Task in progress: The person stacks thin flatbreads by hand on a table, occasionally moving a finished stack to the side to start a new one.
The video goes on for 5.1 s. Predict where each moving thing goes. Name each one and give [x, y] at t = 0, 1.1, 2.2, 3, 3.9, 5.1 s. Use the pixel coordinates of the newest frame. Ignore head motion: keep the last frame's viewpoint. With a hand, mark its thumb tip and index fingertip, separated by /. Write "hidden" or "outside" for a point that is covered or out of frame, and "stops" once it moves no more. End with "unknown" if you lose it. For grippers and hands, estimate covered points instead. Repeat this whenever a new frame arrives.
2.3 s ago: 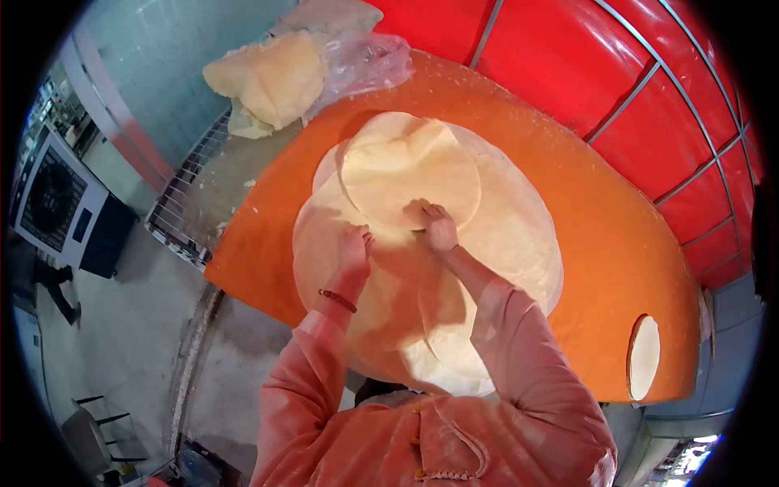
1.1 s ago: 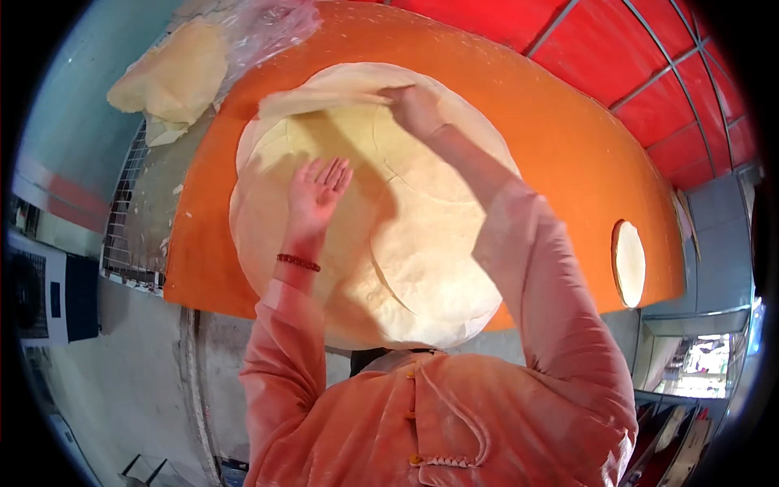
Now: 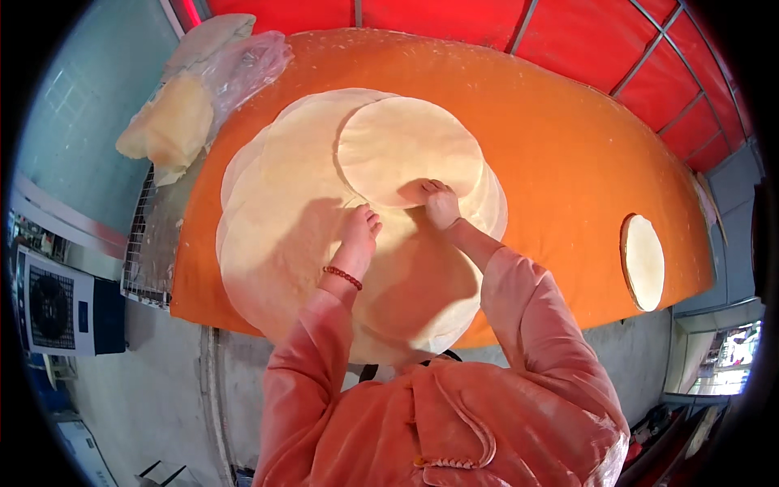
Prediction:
stack of round flatbreads: [409, 152] [380, 131] [413, 239] [262, 216] [282, 257] [280, 258]
left hand: [367, 204]/[370, 206] [351, 186]/[360, 188] [358, 267]/[382, 266] [262, 256]/[270, 236] [266, 318]/[273, 314] [256, 190]/[277, 181]
right hand: [426, 200]/[421, 190] [439, 134]/[434, 132] [452, 250]/[451, 243] [329, 277]/[308, 268] [318, 319]/[298, 291] [364, 309]/[322, 299]

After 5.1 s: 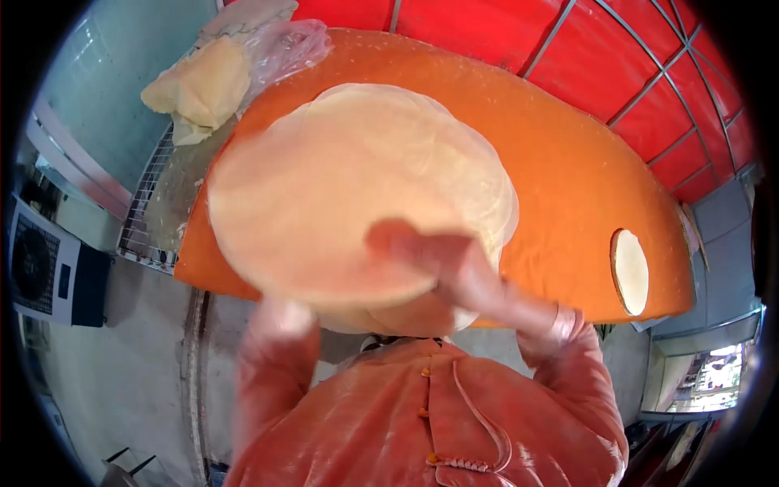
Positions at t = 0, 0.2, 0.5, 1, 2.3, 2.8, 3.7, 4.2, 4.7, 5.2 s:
stack of round flatbreads: [335, 213] [353, 67] [387, 127] [365, 138] [460, 156] [447, 162] [434, 245] [427, 259] [430, 245] [385, 91]
left hand: [307, 152]/[330, 147] [305, 116]/[327, 116] [329, 185]/[345, 191] [320, 182]/[331, 186] [399, 193]/[403, 198] [405, 186]/[411, 192] [360, 313]/[358, 306] [381, 315]/[387, 309] [375, 294]/[392, 291] [308, 277]/[311, 276]
right hand: [426, 260]/[393, 243] [407, 130]/[382, 112] [385, 171]/[380, 162] [363, 190]/[363, 167] [457, 202]/[452, 188] [447, 213]/[448, 195] [451, 309]/[447, 300] [424, 332]/[423, 306] [446, 288]/[439, 282] [443, 85]/[436, 75]

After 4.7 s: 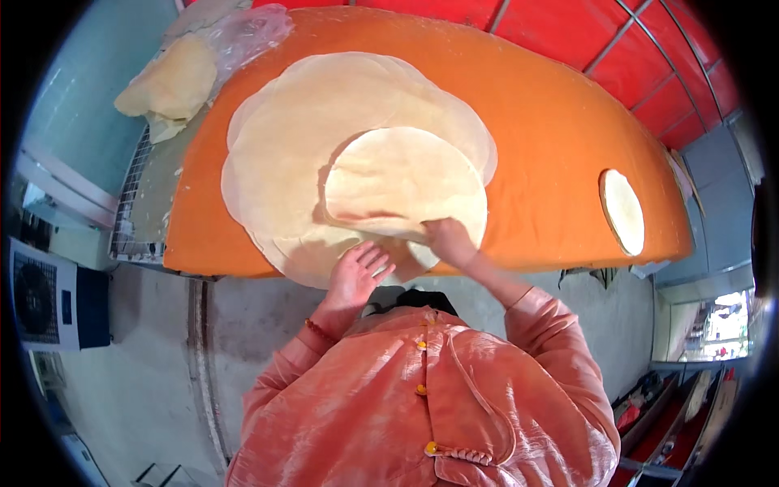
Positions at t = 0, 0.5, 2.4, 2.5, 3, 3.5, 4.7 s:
stack of round flatbreads: [405, 192] [333, 45] [317, 223] [297, 198] [342, 81] [336, 93] [338, 86]
left hand: [356, 247]/[373, 243] [288, 242]/[291, 240] [291, 197]/[299, 186] [263, 153]/[285, 141] [300, 146]/[318, 148] [307, 142]/[319, 146] [289, 121]/[306, 128]
right hand: [427, 234]/[420, 229] [386, 29]/[380, 23] [379, 262]/[354, 251] [381, 228]/[348, 213] [351, 118]/[342, 112] [346, 138]/[344, 127] [344, 123]/[337, 109]

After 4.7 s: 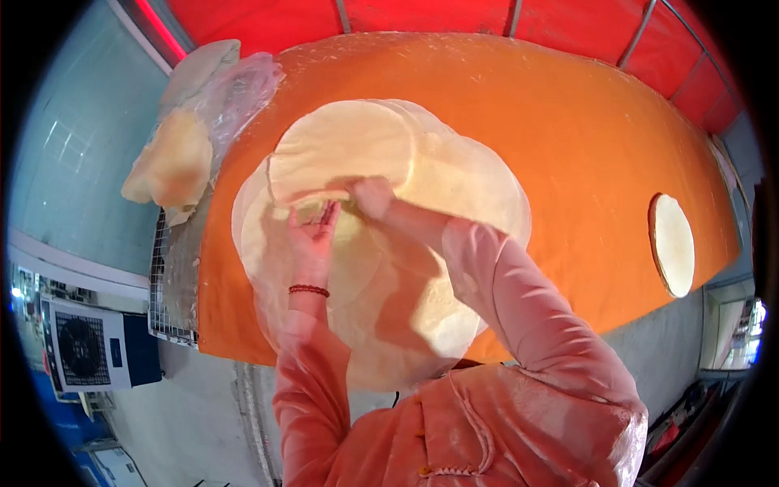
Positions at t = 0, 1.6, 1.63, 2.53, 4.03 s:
stack of round flatbreads: [342, 152] [455, 205] [455, 206] [467, 295] [608, 260]
left hand: [293, 206]/[316, 205] [399, 250]/[407, 248] [400, 249]/[408, 248] [400, 277]/[422, 264] [546, 277]/[540, 266]
right hand: [355, 196]/[345, 180] [455, 264]/[452, 246] [455, 265]/[451, 245] [493, 352]/[479, 340] [602, 306]/[604, 291]

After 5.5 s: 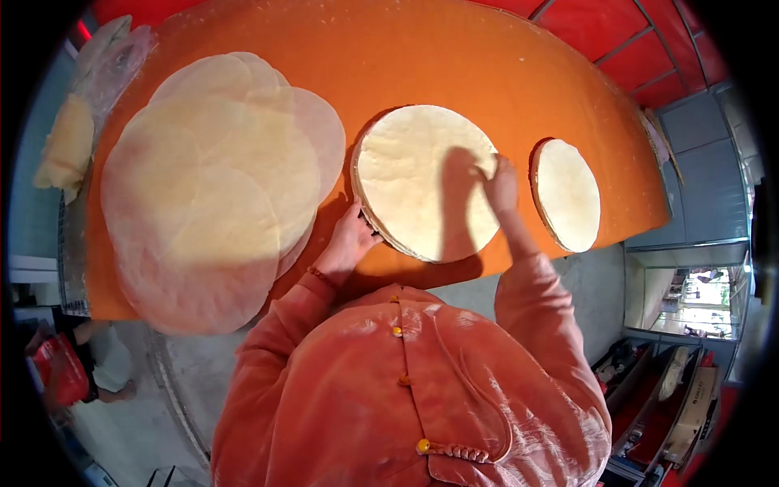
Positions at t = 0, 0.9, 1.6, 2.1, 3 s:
single thin flatbread: hidden hidden hidden [400, 194] [223, 106]
left hand: [358, 196]/[379, 195] [377, 205]/[382, 193] [378, 206]/[385, 202] [329, 221]/[327, 208] [261, 159]/[248, 156]
right hand: [478, 170]/[493, 157] [383, 218]/[398, 184] [389, 216]/[388, 192] [357, 170]/[361, 157] [241, 105]/[247, 107]

